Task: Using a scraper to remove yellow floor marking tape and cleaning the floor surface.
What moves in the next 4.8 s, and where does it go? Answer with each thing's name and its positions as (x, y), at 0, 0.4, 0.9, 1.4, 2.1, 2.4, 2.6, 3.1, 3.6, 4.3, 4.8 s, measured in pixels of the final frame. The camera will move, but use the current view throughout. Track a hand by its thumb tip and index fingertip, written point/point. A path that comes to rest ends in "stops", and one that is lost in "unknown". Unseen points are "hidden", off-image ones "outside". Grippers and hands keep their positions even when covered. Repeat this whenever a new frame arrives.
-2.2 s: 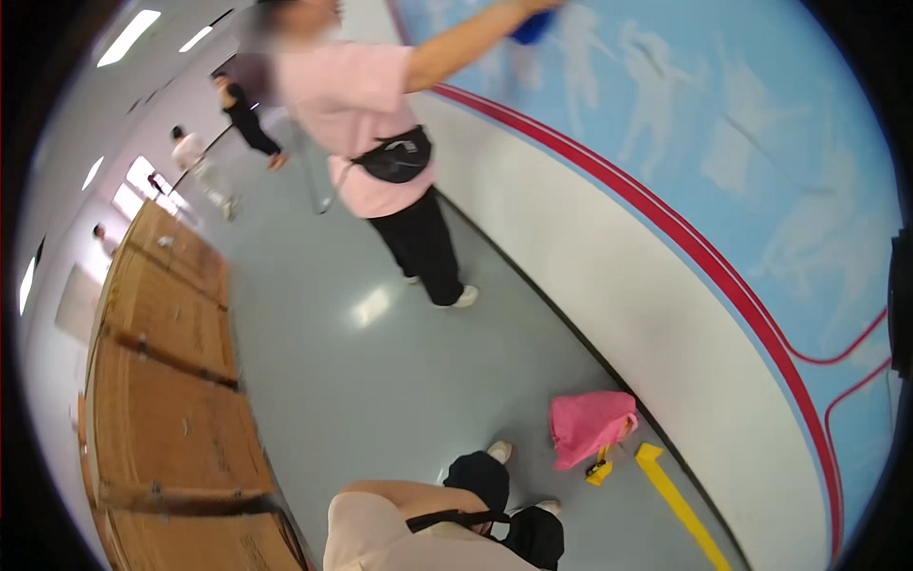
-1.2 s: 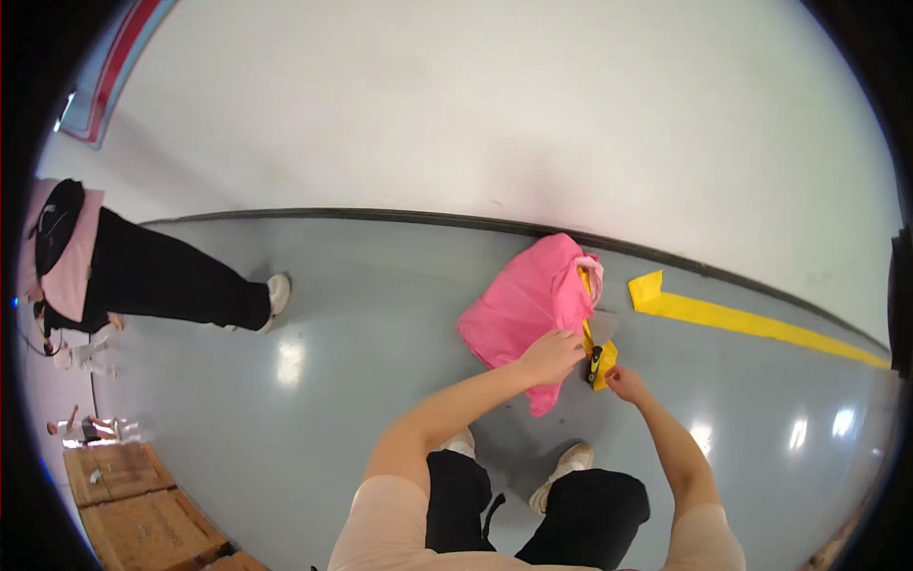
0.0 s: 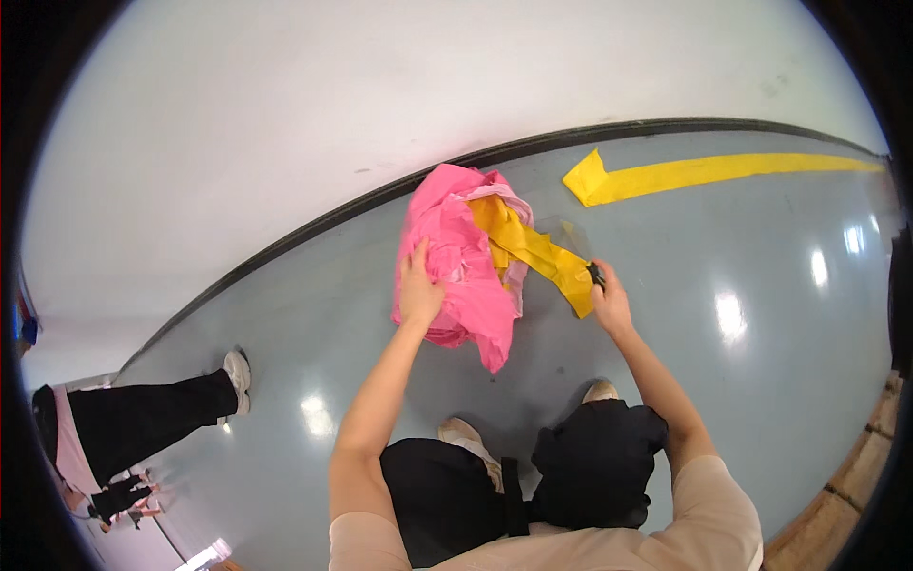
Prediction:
metal scraper with black handle: (586, 261) (630, 267) (623, 232) (627, 261) (675, 234) (672, 223) (667, 204) (658, 213) (647, 214) (631, 177) (627, 190)
pink plastic bag: (459, 261) (474, 260) (470, 261) (479, 257) (459, 268) stops
small yellow tape piece: (586, 177) (586, 177) (586, 177) (586, 177) (586, 177) (586, 177) (586, 177) (586, 177) (578, 173) (548, 181) (552, 179)
left hand: (438, 278)/(426, 240) (442, 279)/(440, 239) (451, 278)/(443, 239) (464, 253)/(458, 212) (408, 334)/(395, 303) (436, 409)/(450, 401) (493, 406)/(507, 404) (566, 339)/(561, 347) (575, 216)/(565, 207) (539, 197)/(533, 200) (538, 191)/(532, 193)
right hand: (596, 289)/(601, 262) (621, 289)/(625, 268) (616, 251)/(618, 236) (628, 270)/(629, 246) (636, 264)/(631, 241) (636, 271)/(627, 251) (631, 266)/(621, 245) (619, 270)/(608, 248) (621, 286)/(612, 262) (612, 256)/(600, 232) (618, 277)/(607, 251)

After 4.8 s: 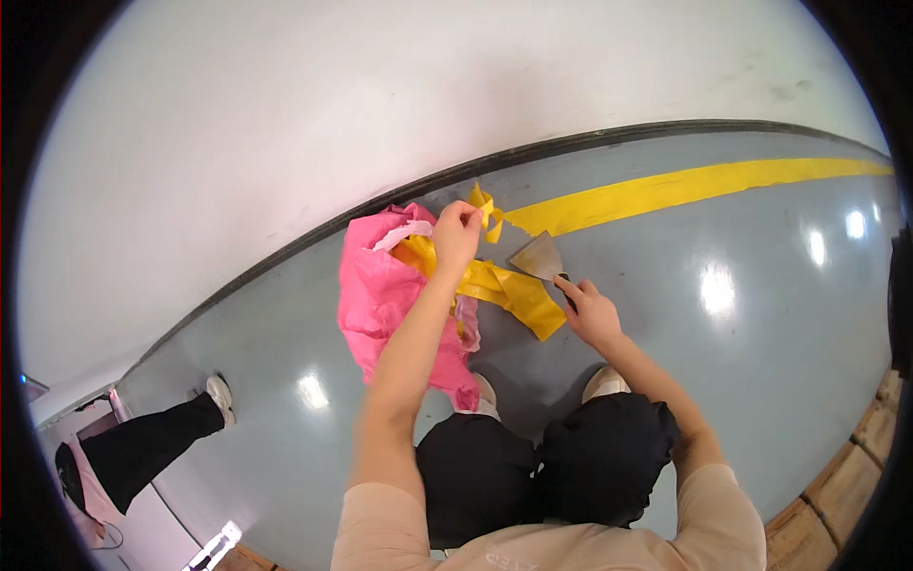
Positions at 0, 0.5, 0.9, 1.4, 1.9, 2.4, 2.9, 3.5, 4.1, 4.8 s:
metal scraper with black handle: (551, 271) (571, 280) (565, 270) (534, 280) (464, 234) (489, 227) (496, 233) (510, 246) (518, 251) (458, 211)
small yellow tape piece: (486, 211) (388, 275) hidden hidden hidden hidden hidden hidden hidden hidden
left hand: (479, 215)/(473, 217) (393, 316)/(390, 316) (530, 317)/(520, 317) (537, 282)/(546, 296) (463, 240)/(441, 256) (484, 236)/(459, 251) (492, 241)/(467, 257) (506, 254)/(492, 277) (512, 258)/(497, 268) (455, 221)/(438, 235)
right hand: (571, 306)/(559, 278) (582, 313)/(574, 286) (572, 306)/(567, 277) (536, 317)/(538, 287) (587, 324)/(584, 313) (565, 330)/(562, 323) (562, 332)/(559, 325) (539, 327)/(536, 325) (523, 324)/(519, 327) (541, 323)/(537, 325)

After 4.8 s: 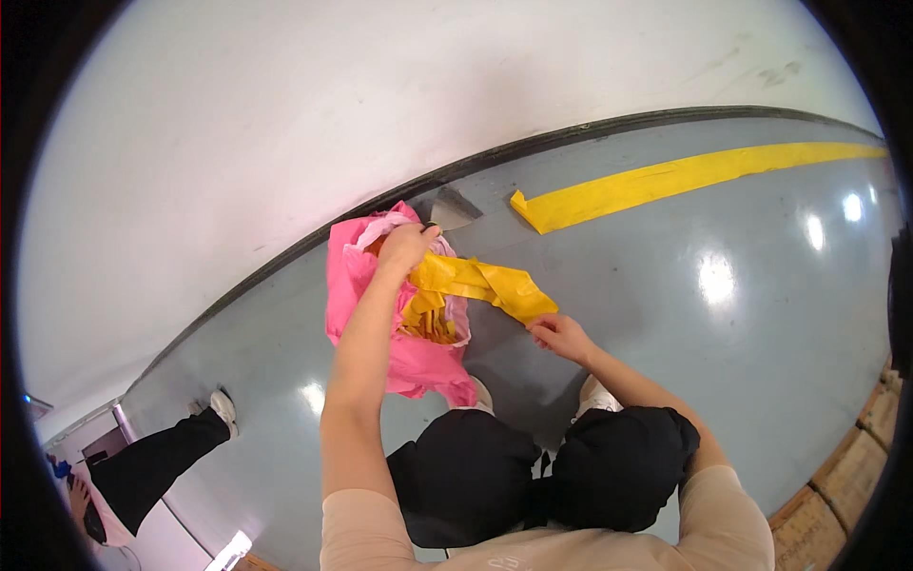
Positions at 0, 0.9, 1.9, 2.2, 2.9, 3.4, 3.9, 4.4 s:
metal scraper with black handle: (442, 218) hidden (468, 223) (495, 227) (474, 229) (476, 221) (532, 227) (502, 243)
left hand: (439, 229)/(424, 244) (442, 196)/(439, 195) (460, 228)/(447, 227) (487, 241)/(474, 234) (470, 237)/(454, 235) (471, 232)/(453, 231) (522, 235)/(507, 234) (498, 258)/(482, 258)

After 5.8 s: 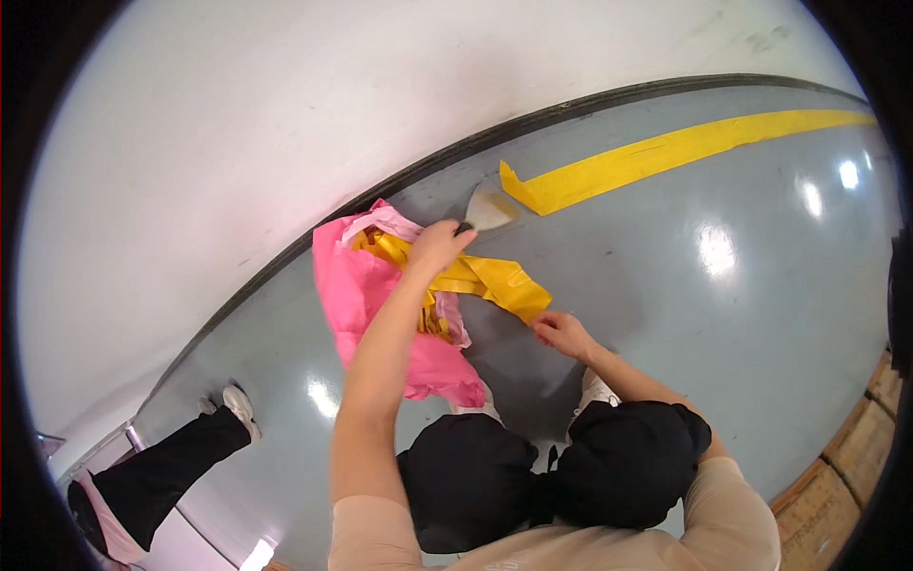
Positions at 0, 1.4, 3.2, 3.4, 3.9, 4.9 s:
metal scraper with black handle: (476, 218) (481, 217) (552, 267) (547, 247) stops
small yellow tape piece: (521, 190) (521, 190) (521, 190) (521, 190) (521, 190) (548, 194)
left hand: (472, 234)/(455, 237) (476, 229)/(457, 227) (555, 288)/(557, 301) (549, 263)/(554, 276) (542, 260)/(547, 272) (518, 193)/(513, 186)
right hand: (535, 327)/(530, 328) (530, 328)/(526, 327) (552, 294)/(547, 305) (552, 269)/(540, 279) (545, 270)/(536, 281) (543, 269)/(538, 279)

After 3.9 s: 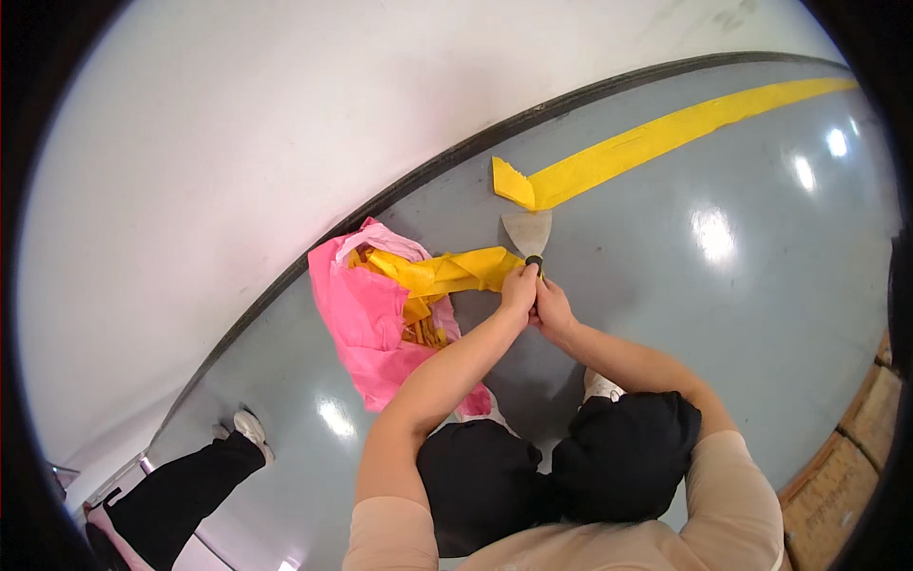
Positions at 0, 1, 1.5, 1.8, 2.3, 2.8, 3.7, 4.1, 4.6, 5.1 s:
metal scraper with black handle: (531, 250) (532, 249) (536, 220) (541, 228) (560, 250) (578, 278) (564, 278) (569, 277) (538, 260) (540, 242)
long crumpled yellow tape strip: (465, 270) (465, 270) (465, 270) (465, 270) (465, 270) (475, 275) (396, 295) (390, 288) stops
small yellow tape piece: (512, 183) (518, 194) (519, 199) (519, 224) (374, 296) (384, 310) hidden hidden hidden hidden
left hand: (532, 260)/(538, 272) (500, 196)/(495, 190) (507, 214)/(501, 213) (508, 242)/(505, 240) (378, 313)/(374, 312) (506, 294)/(511, 280) (369, 344)/(365, 322) (383, 369)/(375, 320) (518, 291)/(511, 300) (545, 251)/(550, 271)
right hand: (535, 270)/(527, 282) (532, 269)/(529, 280) (530, 242)/(527, 253) (542, 246)/(534, 255) (567, 278)/(567, 286) (591, 307)/(595, 314) (577, 307)/(580, 313) (580, 297)/(574, 306) (537, 270)/(524, 288) (539, 260)/(526, 276)

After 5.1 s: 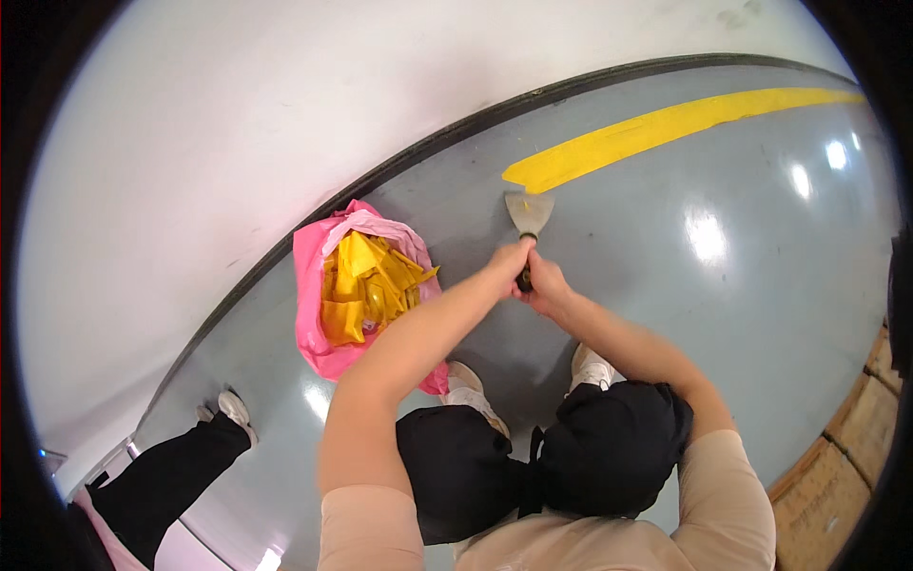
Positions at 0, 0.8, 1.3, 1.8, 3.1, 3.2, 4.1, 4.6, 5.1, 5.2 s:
metal scraper with black handle: (528, 230) (523, 227) (509, 229) (447, 199) (525, 180) (538, 187) (502, 150) (505, 164) (488, 182) (489, 185)
left hand: (533, 238)/(537, 258) (523, 242)/(526, 256) (507, 240)/(509, 253) (430, 221)/(419, 205) (540, 198)/(538, 195) (550, 200)/(548, 195) (522, 170)/(522, 165) (485, 179)/(481, 171) (473, 201)/(461, 190) (471, 201)/(460, 189)
right hand: (527, 248)/(513, 263) (518, 241)/(506, 252) (498, 246)/(488, 256) (581, 353)/(578, 347) (588, 361)/(586, 359) stops

